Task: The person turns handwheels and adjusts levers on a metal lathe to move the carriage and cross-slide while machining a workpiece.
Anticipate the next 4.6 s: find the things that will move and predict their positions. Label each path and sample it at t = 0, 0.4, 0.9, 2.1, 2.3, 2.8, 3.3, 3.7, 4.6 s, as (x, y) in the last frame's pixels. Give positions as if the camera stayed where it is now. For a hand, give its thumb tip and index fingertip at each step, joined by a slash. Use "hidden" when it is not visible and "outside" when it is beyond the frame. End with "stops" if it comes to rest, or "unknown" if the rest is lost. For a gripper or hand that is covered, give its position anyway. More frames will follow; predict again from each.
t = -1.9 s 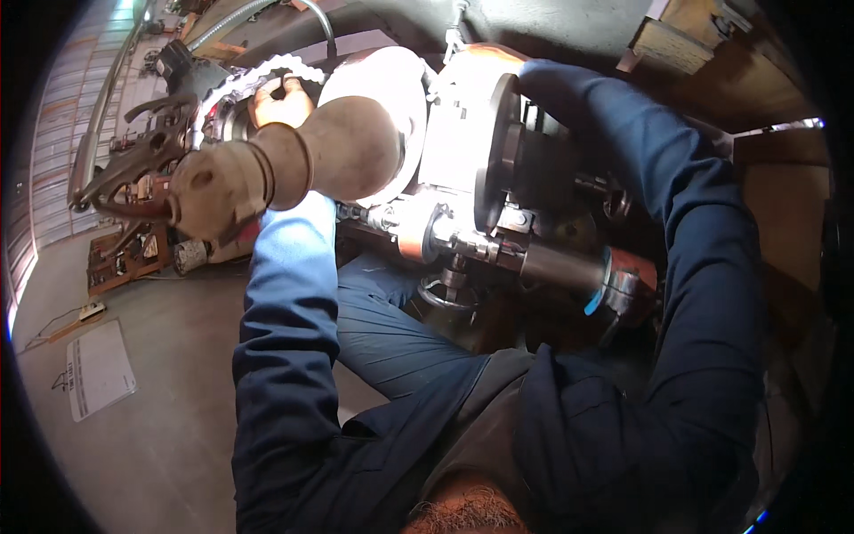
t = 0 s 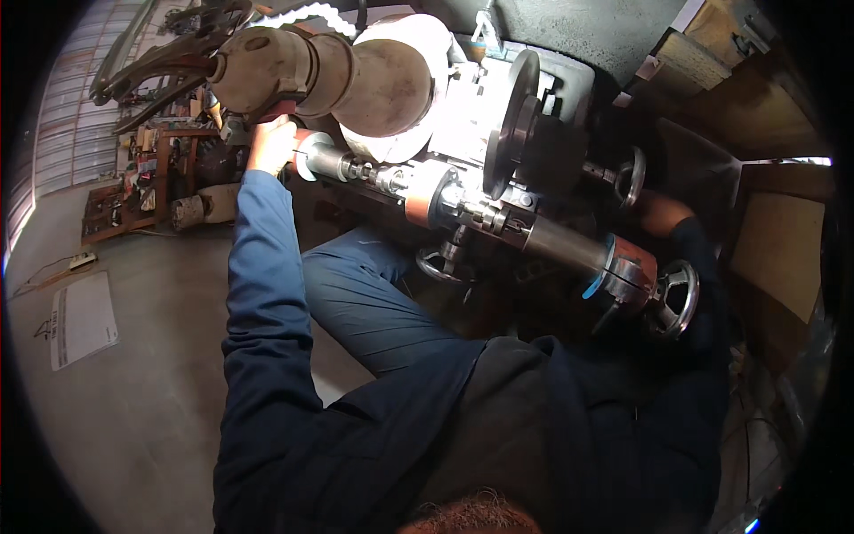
right hand: (632, 220)/(631, 215) (630, 217)/(627, 209) (548, 58)/(545, 52) (504, 87)/(502, 78) (506, 90)/(504, 82) (492, 91)/(491, 82) (462, 91)/(461, 80) (458, 92)/(457, 79) (487, 81)/(496, 73)

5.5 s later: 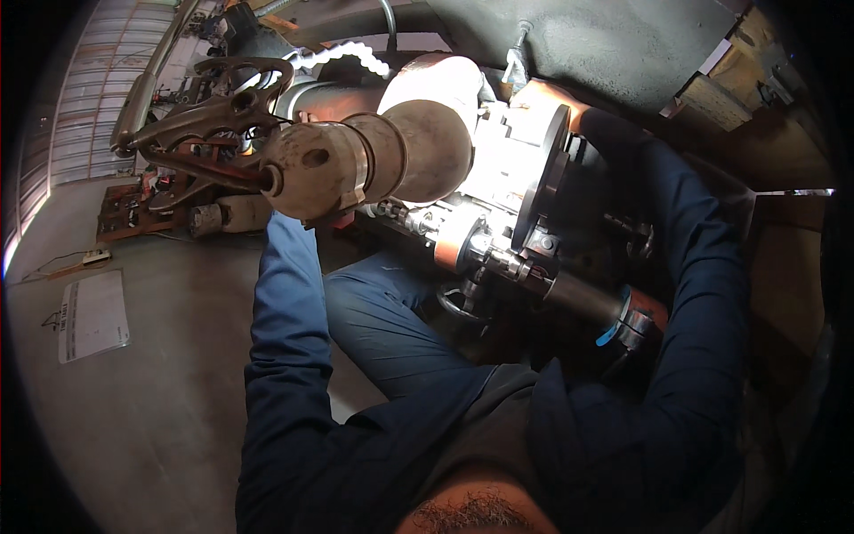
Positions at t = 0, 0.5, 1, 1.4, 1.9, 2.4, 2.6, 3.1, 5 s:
left hand: (316, 155)/(320, 147) (316, 152)/(321, 145) (316, 146)/(323, 140) (313, 148)/(320, 142) (315, 133)/(315, 103) (324, 104)/(322, 82) (330, 108)/(329, 93) (327, 89)/(333, 84) (327, 103)/(346, 129)
right hand: (517, 118)/(524, 115) (504, 108)/(504, 110) (512, 121)/(524, 115) (510, 115)/(520, 116) (711, 210)/(730, 199) (652, 383)/(694, 394) (647, 385)/(690, 395) (637, 393)/(665, 390) (637, 52)/(634, 41)

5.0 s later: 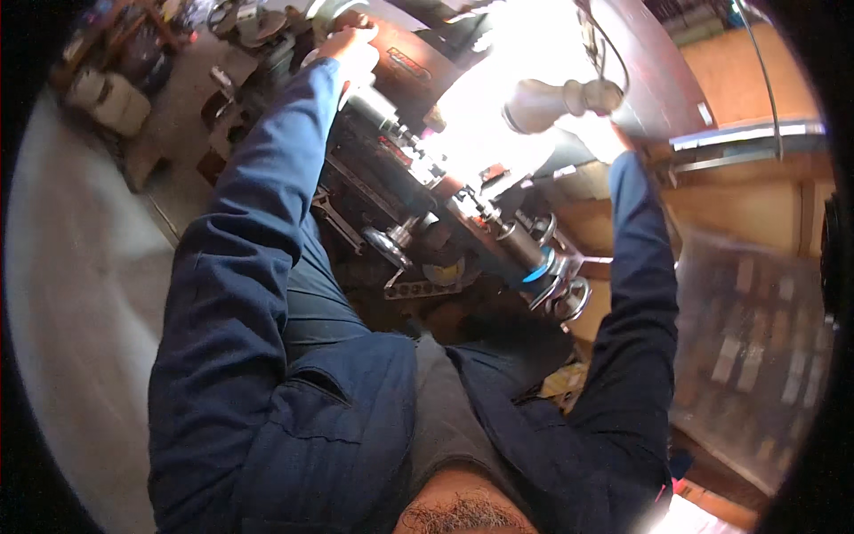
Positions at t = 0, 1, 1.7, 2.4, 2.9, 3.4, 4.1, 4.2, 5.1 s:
left hand: (369, 26)/(368, 54) (337, 36)/(345, 17) (358, 61)/(366, 37) (360, 53)/(370, 32) (362, 56)/(371, 32) (339, 46)/(349, 22) (362, 51)/(370, 35) (349, 56)/(358, 41) (366, 54)/(369, 39)

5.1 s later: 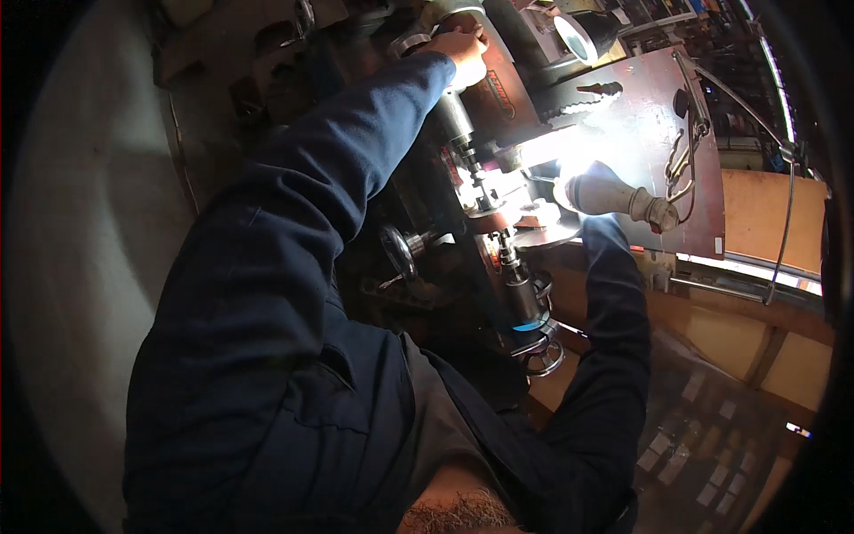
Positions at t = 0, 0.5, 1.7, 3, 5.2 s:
left hand: (461, 61)/(468, 48) (466, 69)/(467, 58) (456, 55)/(467, 41) (453, 45)/(436, 53) (381, 156)/(385, 150)

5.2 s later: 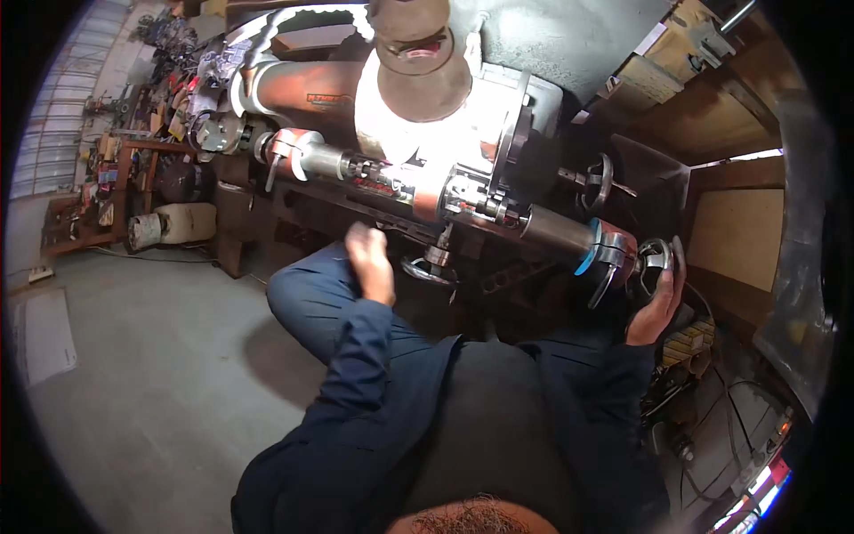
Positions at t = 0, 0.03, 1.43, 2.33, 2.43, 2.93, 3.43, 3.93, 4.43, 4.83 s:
left hand: (348, 221)/(352, 211) (372, 237)/(383, 228) (402, 259)/(440, 259) (421, 271)/(422, 262) (428, 275)/(431, 269) (464, 312)/(480, 313) (422, 272)/(403, 259) (403, 251)/(448, 263) stops
right hand: (674, 275)/(680, 247) (672, 274)/(675, 244) (673, 276)/(667, 240) (648, 185)/(642, 177) (634, 182)/(628, 186) (611, 224)/(607, 226) (624, 194)/(624, 180) (686, 264)/(679, 238) (670, 269)/(675, 248) (670, 269)/(675, 248)

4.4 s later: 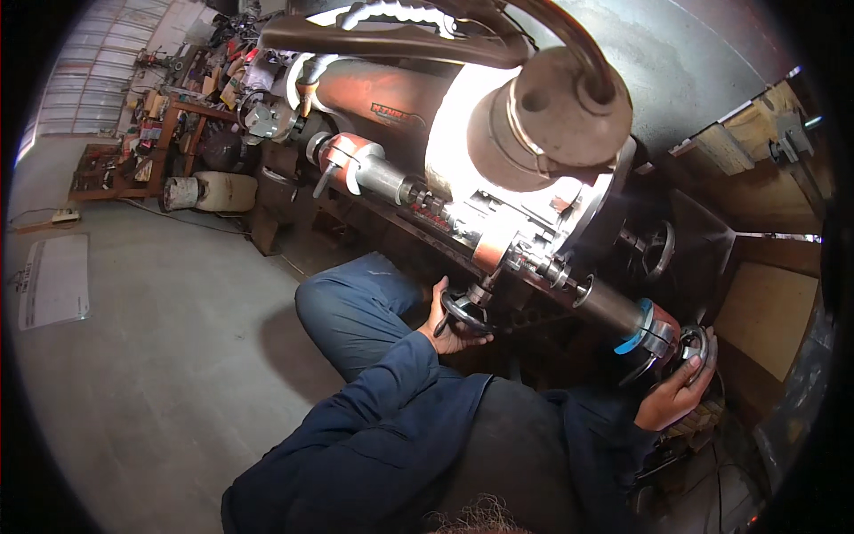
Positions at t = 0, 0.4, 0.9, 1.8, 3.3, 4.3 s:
small crankshaft workpiece with orange band: (496, 238) (496, 238) (496, 238) (487, 235) (477, 238) (472, 231)
left hand: (440, 275)/(488, 299) (438, 280)/(486, 295) (472, 316)/(452, 284) (439, 226)/(434, 208) (423, 216)/(424, 203) (483, 326)/(480, 281)

